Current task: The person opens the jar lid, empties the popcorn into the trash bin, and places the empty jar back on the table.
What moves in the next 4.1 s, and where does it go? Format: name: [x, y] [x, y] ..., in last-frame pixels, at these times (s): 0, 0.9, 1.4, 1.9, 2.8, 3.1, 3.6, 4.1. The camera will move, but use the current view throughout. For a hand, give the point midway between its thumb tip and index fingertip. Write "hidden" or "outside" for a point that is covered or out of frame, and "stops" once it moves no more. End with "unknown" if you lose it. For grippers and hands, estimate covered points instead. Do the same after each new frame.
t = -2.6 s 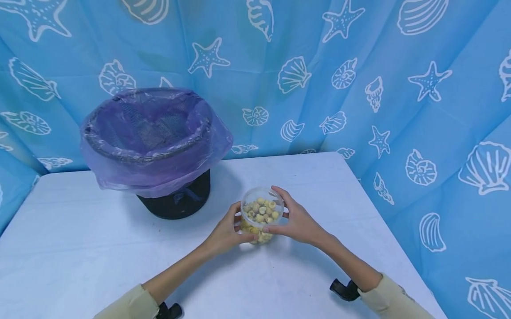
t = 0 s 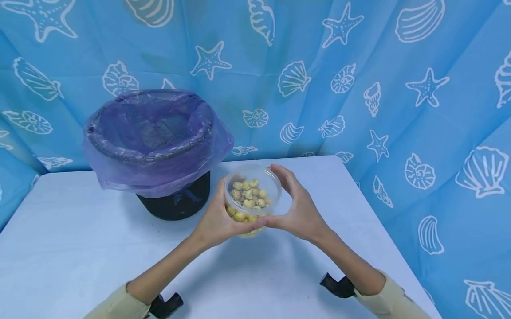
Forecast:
clear plastic jar: [250, 204] [252, 205] [256, 214] [255, 205] [253, 206] [254, 212] [253, 204] [253, 207]
clear round jar lid: [253, 190] [256, 188] [261, 198] [260, 190] [257, 191] [258, 198] [257, 190] [256, 193]
yellow popcorn: [248, 203] [250, 204] [255, 214] [254, 205] [252, 205] [252, 212] [252, 203] [252, 206]
left hand: [255, 196] [256, 196] [260, 205] [259, 199] [257, 200] [257, 206] [257, 199] [257, 201]

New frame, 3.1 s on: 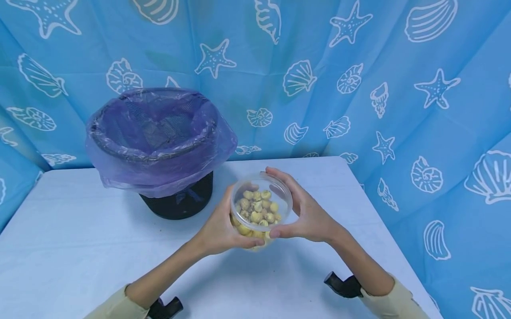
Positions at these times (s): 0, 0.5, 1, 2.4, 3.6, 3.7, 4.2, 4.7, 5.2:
clear plastic jar: [257, 214] [256, 206] [256, 209] [262, 224] [235, 226] [232, 226] [206, 226] [176, 225] [136, 223]
clear round jar lid: [262, 200] [262, 191] [260, 195] [272, 210] [295, 205] [292, 208] [284, 234] [280, 242] [277, 245]
yellow popcorn: [255, 214] [255, 205] [255, 208] [260, 223] [234, 227] [230, 226] [205, 227] [176, 226] [137, 224]
left hand: [261, 207] [260, 201] [261, 203] [265, 217] [239, 220] [235, 220] [212, 220] [184, 221] [147, 218]
right hand: [271, 194] [269, 190] [272, 192] [275, 203] [297, 198] [294, 202] [286, 223] [284, 236] [282, 218]

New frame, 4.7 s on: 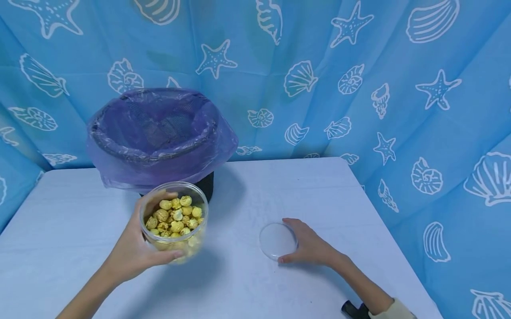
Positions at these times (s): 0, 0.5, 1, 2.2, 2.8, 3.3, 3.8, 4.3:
clear plastic jar: [175, 222] [135, 219] [99, 212] [50, 178] [45, 125] [78, 94] [103, 94] [114, 100]
yellow popcorn: [174, 222] [136, 219] [102, 212] [53, 180] [43, 131] [65, 102] [88, 101] [105, 106]
left hand: [183, 217] [146, 213] [113, 209] [63, 176] [58, 132] [82, 103] [104, 101] [119, 105]
right hand: [283, 236] [281, 218] [269, 175] unknown

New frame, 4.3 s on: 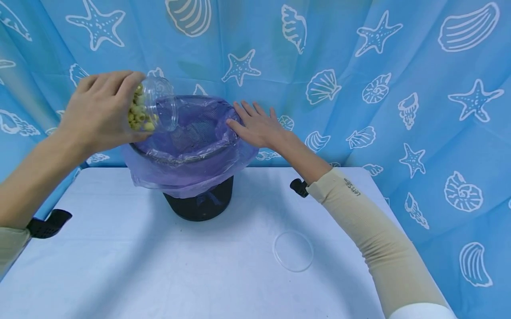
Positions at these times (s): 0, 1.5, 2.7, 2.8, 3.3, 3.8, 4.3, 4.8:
clear plastic jar: [148, 105] [163, 111] [166, 115] [165, 115] [165, 115] [163, 109] [162, 106] [162, 114]
yellow popcorn: [141, 111] [161, 122] [176, 125] [170, 121] [168, 120] [166, 113] [166, 108] [166, 117]
left hand: [153, 110] [173, 118] [175, 121] [175, 121] [173, 121] [172, 112] [169, 109] [172, 116]

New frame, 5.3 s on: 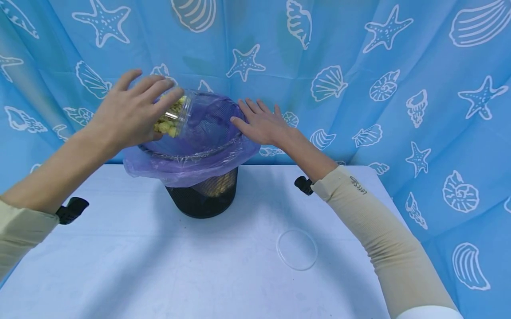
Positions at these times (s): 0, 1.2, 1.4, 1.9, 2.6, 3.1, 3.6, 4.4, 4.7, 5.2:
clear plastic jar: [167, 113] [172, 115] [172, 115] [173, 116] [177, 123] [180, 123] [181, 124] [187, 131] [187, 130] [180, 119]
yellow popcorn: [170, 118] [172, 122] [171, 124] [172, 124] [174, 132] [177, 133] [176, 139] [185, 140] [214, 193] [214, 193]
left hand: [177, 118] [180, 121] [179, 122] [180, 122] [185, 129] [188, 130] [188, 131] [196, 132] [195, 130] [192, 125]

